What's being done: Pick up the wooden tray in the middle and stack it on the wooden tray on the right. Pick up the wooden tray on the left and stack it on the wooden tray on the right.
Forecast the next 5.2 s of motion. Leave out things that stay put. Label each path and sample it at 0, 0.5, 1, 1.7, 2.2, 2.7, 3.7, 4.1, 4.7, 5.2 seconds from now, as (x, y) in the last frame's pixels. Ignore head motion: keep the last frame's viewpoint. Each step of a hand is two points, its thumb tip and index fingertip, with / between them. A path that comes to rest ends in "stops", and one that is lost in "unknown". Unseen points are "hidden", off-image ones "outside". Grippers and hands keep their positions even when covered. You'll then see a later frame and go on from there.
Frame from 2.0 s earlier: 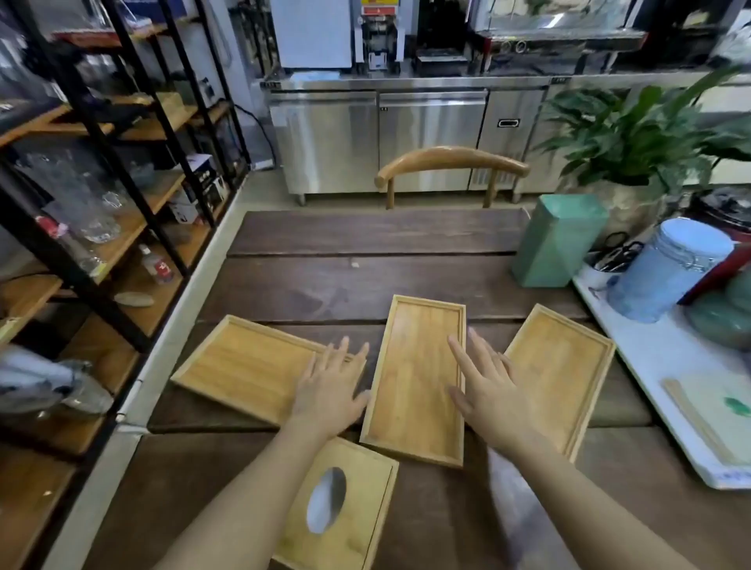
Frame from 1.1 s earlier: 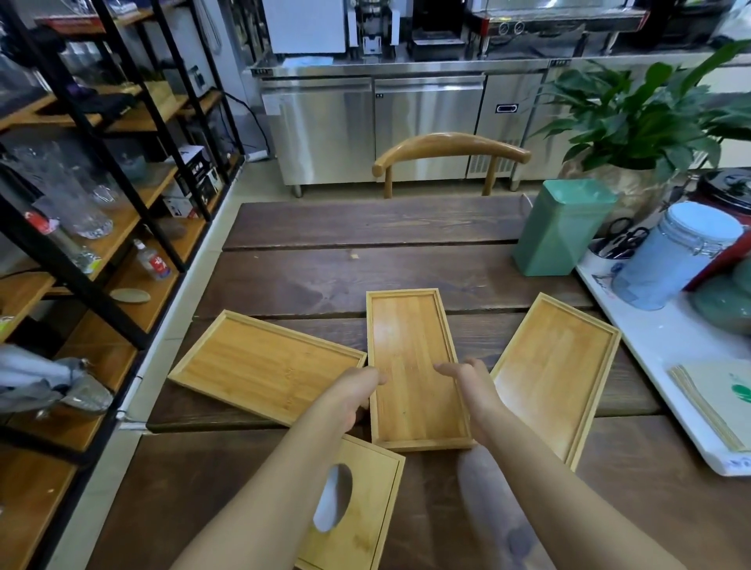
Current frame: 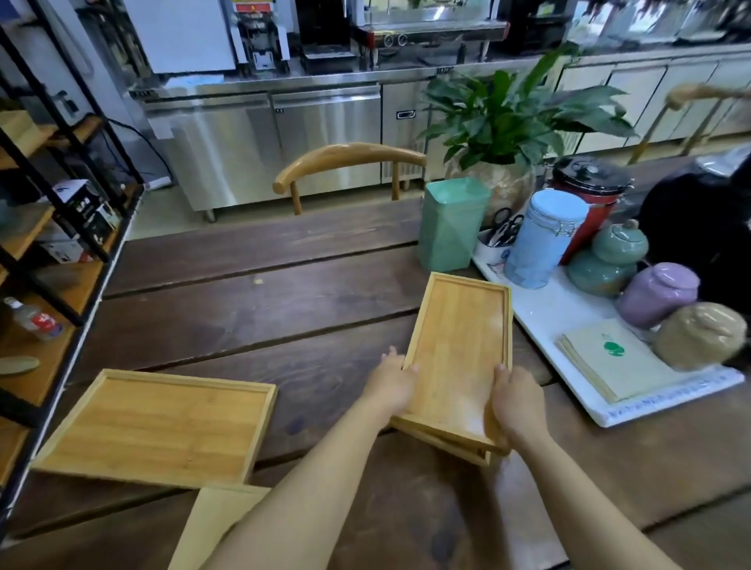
rectangular wooden tray: (459, 355) (459, 364) (460, 364) (468, 351) (473, 348) (473, 348) hidden hidden hidden hidden
rectangular wooden tray: (452, 447) (452, 447) (452, 447) (480, 430) hidden hidden hidden hidden hidden hidden
rectangular wooden tray: (162, 428) (162, 428) (162, 428) (162, 428) (162, 428) (186, 414) (470, 330) (471, 338) stops
left hand: (415, 358)/(411, 353) (415, 366)/(425, 358) (409, 372)/(410, 366) (423, 375)/(417, 368) (144, 432)/(71, 465) (176, 413)/(193, 423) (441, 355)/(429, 343) (442, 357)/(425, 340) (456, 365)/(424, 341) (447, 317)/(435, 303)
right hand: (504, 360)/(498, 381) (499, 376)/(496, 402) (491, 387)/(490, 392) (513, 360)/(519, 358) (277, 379)/(287, 345) (229, 394)/(263, 372) (524, 355)/(523, 374) (518, 361)/(521, 381) (511, 361)/(505, 373) (488, 314)/(490, 313)

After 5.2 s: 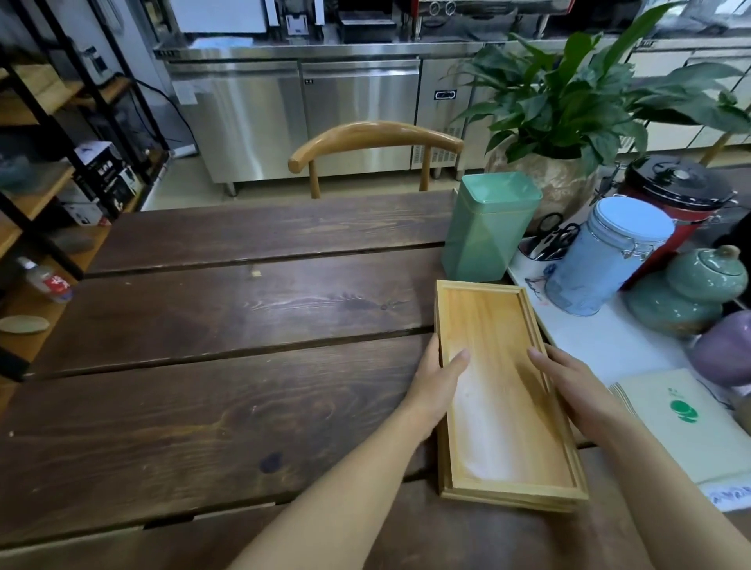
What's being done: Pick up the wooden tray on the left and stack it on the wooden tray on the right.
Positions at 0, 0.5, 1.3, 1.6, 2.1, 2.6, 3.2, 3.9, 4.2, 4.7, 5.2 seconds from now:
rectangular wooden tray: (501, 384) (502, 382) (499, 382) (506, 383) (505, 385) (503, 385) (504, 387) (529, 369) (532, 369) (537, 367) (530, 365)
left hand: (471, 348)/(458, 326) (466, 306)/(443, 294) (469, 391)/(439, 366) (479, 400)/(444, 367) (471, 493)/(472, 482) (470, 495)/(464, 475) (458, 359)/(442, 339) (487, 358)/(467, 331) (489, 352)/(470, 327) (478, 312)/(450, 296) (476, 310)/(447, 295)
right hand: (524, 348)/(524, 343) (515, 303)/(503, 304) (558, 414)/(532, 389) (561, 429)/(545, 389) (555, 513)/(546, 467) (558, 512)/(553, 467) (537, 517)/(552, 431) (633, 493)/(611, 429) (622, 481)/(609, 427) (617, 429)/(603, 378) (555, 308)/(532, 299)

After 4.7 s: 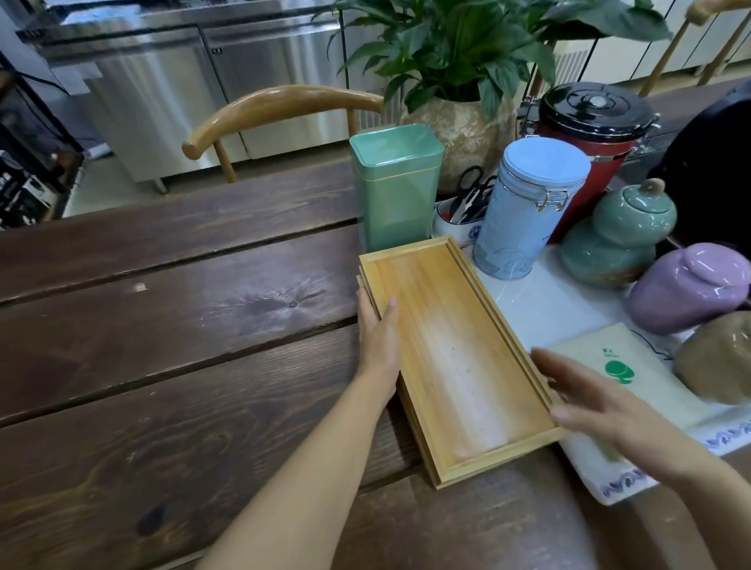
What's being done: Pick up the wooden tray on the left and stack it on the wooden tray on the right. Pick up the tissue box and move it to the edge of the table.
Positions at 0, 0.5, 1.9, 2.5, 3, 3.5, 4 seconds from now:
left hand: (391, 296)/(362, 281) (388, 295)/(360, 280) (348, 332)/(324, 322) outside outside unknown
right hand: (537, 418)/(525, 356) (466, 282)/(453, 271) (491, 300)/(500, 277) outside/(152, 506) outside unknown

